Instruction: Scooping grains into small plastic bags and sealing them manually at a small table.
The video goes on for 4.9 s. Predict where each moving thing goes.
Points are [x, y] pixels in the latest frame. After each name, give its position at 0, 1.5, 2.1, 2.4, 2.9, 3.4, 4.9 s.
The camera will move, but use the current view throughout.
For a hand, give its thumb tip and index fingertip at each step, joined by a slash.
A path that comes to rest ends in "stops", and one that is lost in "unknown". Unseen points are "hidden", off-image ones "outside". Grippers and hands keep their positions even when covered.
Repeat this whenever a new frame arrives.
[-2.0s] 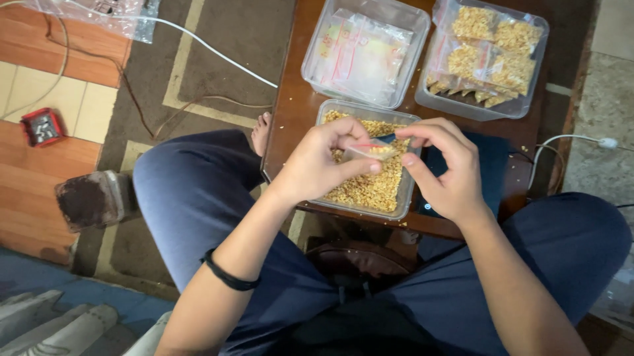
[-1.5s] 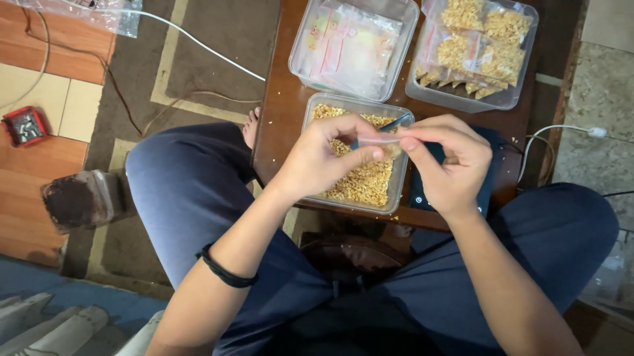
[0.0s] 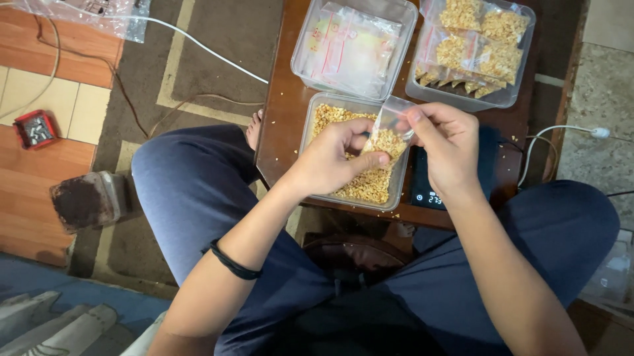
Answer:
small clear zip bag of grains: [387, 138] [448, 68] [447, 51] [447, 52] [457, 52] stops
small clear zip bag: hidden hidden hidden hidden hidden [392, 186] [401, 123]
left hand: [386, 161]/[387, 145] [462, 34]/[447, 60] [423, 37]/[410, 52] [351, 28]/[334, 24] [347, 45]/[345, 28] [383, 163]/[390, 160] [410, 136]/[402, 101]
right hand: [411, 110]/[404, 114] [524, 85]/[507, 87] [467, 81]/[468, 61] [461, 88]/[475, 52] [442, 120]/[443, 98] [395, 162]/[396, 136] [409, 130]/[389, 132]

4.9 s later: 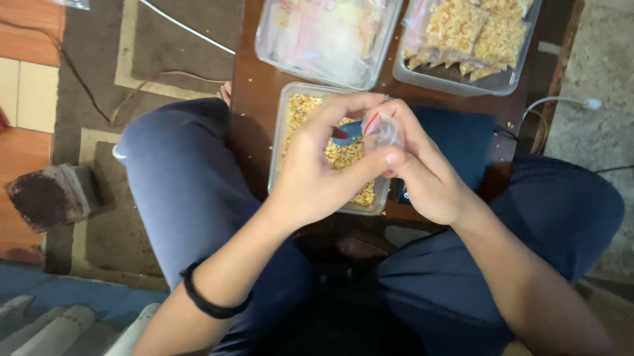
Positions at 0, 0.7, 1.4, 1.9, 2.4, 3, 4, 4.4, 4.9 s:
small clear zip bag: [381, 133] [381, 146] [369, 142] [358, 144] [320, 122] [300, 111] [307, 126] [315, 126] [307, 137]
blue plastic spoon: [350, 132] [350, 132] [350, 132] [350, 132] hidden hidden [365, 121] [346, 141] [372, 130]
left hand: [392, 150]/[383, 103] [392, 152]/[382, 114] [329, 117]/[301, 144] [379, 153]/[368, 158] [356, 135]/[333, 104] [339, 122]/[327, 83] [338, 132]/[330, 106] [332, 125]/[338, 127] [341, 153]/[330, 122]
right hand: [389, 148]/[368, 140] [381, 153]/[384, 134] [414, 141]/[413, 148] [387, 158]/[381, 137] [366, 121]/[377, 122] [356, 121]/[368, 115] [387, 112]/[388, 115] [359, 138]/[361, 137] [349, 143]/[357, 142]

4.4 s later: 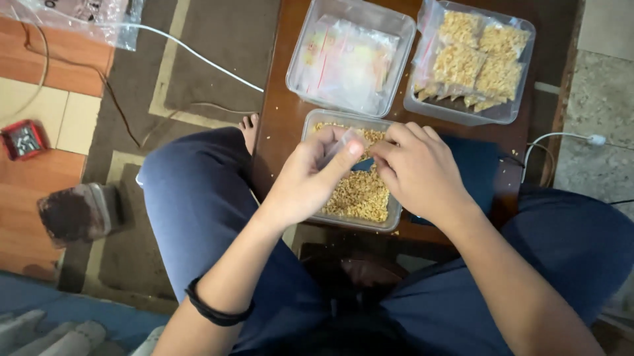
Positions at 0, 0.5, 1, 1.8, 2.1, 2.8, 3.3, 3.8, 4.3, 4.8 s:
small clear zip bag: [342, 146] [337, 154] [349, 170] [353, 160] [355, 165] [353, 164] [351, 169] [359, 172] [349, 156] [352, 171]
blue plastic spoon: [366, 163] [389, 153] [416, 142] [382, 167] [400, 160] [404, 157] [398, 164] [393, 151] [369, 186] [419, 144]
left hand: [359, 144]/[361, 148] [367, 168]/[356, 142] [373, 186]/[353, 154] [383, 185]/[359, 148] [381, 188]/[359, 153] [380, 181]/[357, 155] [367, 184]/[359, 158] [381, 192]/[358, 159] [370, 170]/[345, 144] [371, 189]/[355, 160]
right hand: [378, 160]/[379, 160] [368, 165]/[375, 164] [437, 130]/[432, 134] [389, 159]/[388, 155] [415, 145]/[413, 148] [424, 139]/[419, 139] [412, 151]/[414, 152] [424, 137]/[420, 135] [379, 176]/[385, 181] [443, 130]/[434, 135]

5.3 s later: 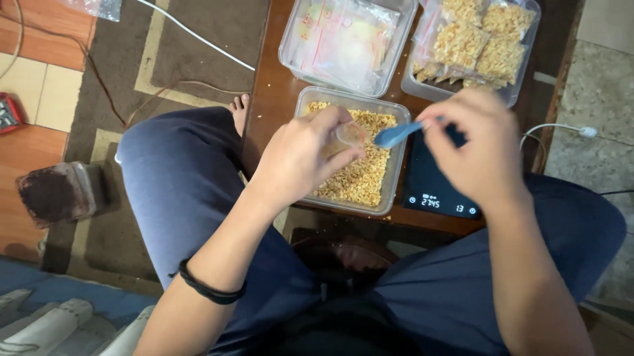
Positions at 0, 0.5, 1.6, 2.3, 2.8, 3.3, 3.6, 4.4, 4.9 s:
blue plastic spoon: [401, 133] [369, 156] [372, 167] [415, 118] [382, 146] [386, 140] [402, 123] [351, 165] [408, 126]
left hand: [366, 155]/[346, 127] [359, 146]/[340, 112] [361, 146]/[341, 116] [363, 169]/[348, 135] [360, 137]/[340, 115] [361, 149]/[345, 113] [365, 167]/[353, 135] [355, 141]/[338, 116] [357, 164]/[345, 137]
right hand: [429, 117]/[422, 120] [376, 146]/[376, 146] [379, 155]/[378, 155] [441, 105]/[433, 109] [394, 134]/[390, 133] [399, 129]/[395, 134] [428, 110]/[420, 113] [360, 157]/[367, 161] [435, 112]/[426, 120]

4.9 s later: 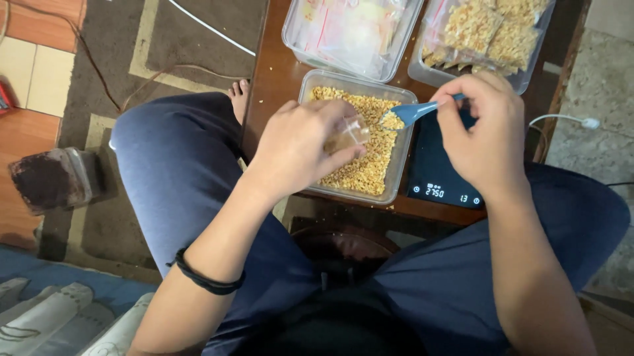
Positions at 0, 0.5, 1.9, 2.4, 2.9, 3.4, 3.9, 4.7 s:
small clear zip bag: [347, 135] [354, 127] [354, 127] [350, 127] [353, 136] [343, 111] [345, 125] [348, 116]
blue plastic spoon: [417, 111] [419, 110] [411, 118] [383, 154] [388, 124] [354, 144] [406, 116] [385, 135]
left hand: [363, 150]/[352, 121] [370, 138]/[357, 116] [364, 140]/[357, 117] [363, 141]/[353, 112] [369, 156]/[359, 125] [362, 121]/[342, 98] [356, 136]/[350, 109] [364, 126]/[347, 98]
right hand: [445, 96]/[435, 105] [449, 96]/[440, 97] [438, 99]/[432, 101] [395, 137]/[391, 142] [412, 113]/[407, 108] [367, 136]/[371, 141] [433, 103]/[423, 106] [398, 130]/[389, 123]

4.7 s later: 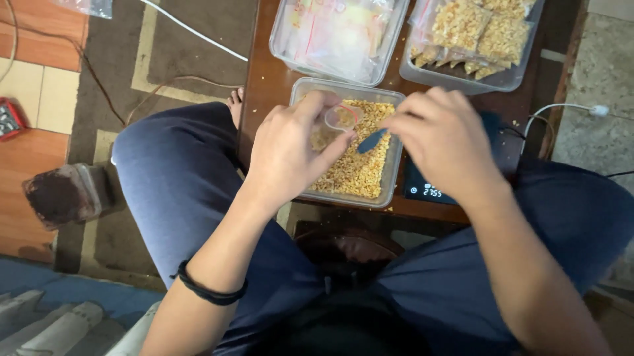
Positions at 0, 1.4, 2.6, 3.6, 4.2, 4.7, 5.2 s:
small clear zip bag: [336, 123] [339, 133] [342, 136] [345, 136] [340, 120] [336, 123] [343, 134]
blue plastic spoon: [376, 138] [374, 154] [399, 105] [409, 105] [371, 135] [376, 133] [385, 110]
left hand: [351, 131]/[334, 105] [345, 148]/[345, 118] [356, 147]/[348, 126] [363, 149]/[350, 126] [348, 137]/[346, 108] [349, 144]/[342, 108] [358, 147]/[347, 122]
right hand: [388, 133]/[380, 126] [381, 140]/[386, 144] [435, 89]/[425, 87] [437, 88]/[426, 95] [389, 124]/[387, 124] [386, 124]/[386, 126] [417, 99]/[413, 96]

